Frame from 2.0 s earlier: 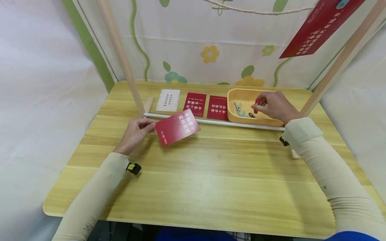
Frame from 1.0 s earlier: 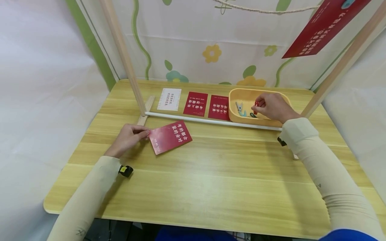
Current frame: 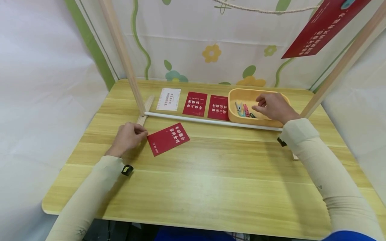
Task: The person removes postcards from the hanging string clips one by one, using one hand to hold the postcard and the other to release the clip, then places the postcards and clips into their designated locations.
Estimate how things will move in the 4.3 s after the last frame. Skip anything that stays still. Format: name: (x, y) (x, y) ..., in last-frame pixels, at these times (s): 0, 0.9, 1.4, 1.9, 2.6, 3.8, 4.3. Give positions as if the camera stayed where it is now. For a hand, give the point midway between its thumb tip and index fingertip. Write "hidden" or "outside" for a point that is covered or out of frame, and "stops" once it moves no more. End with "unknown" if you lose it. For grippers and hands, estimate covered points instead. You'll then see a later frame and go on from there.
left hand: (145, 134) (158, 125) (164, 121) (173, 116) (186, 111) (208, 102) (219, 96)
right hand: (256, 104) (258, 94) (261, 94) (266, 93) (273, 94) (295, 83) (303, 79)

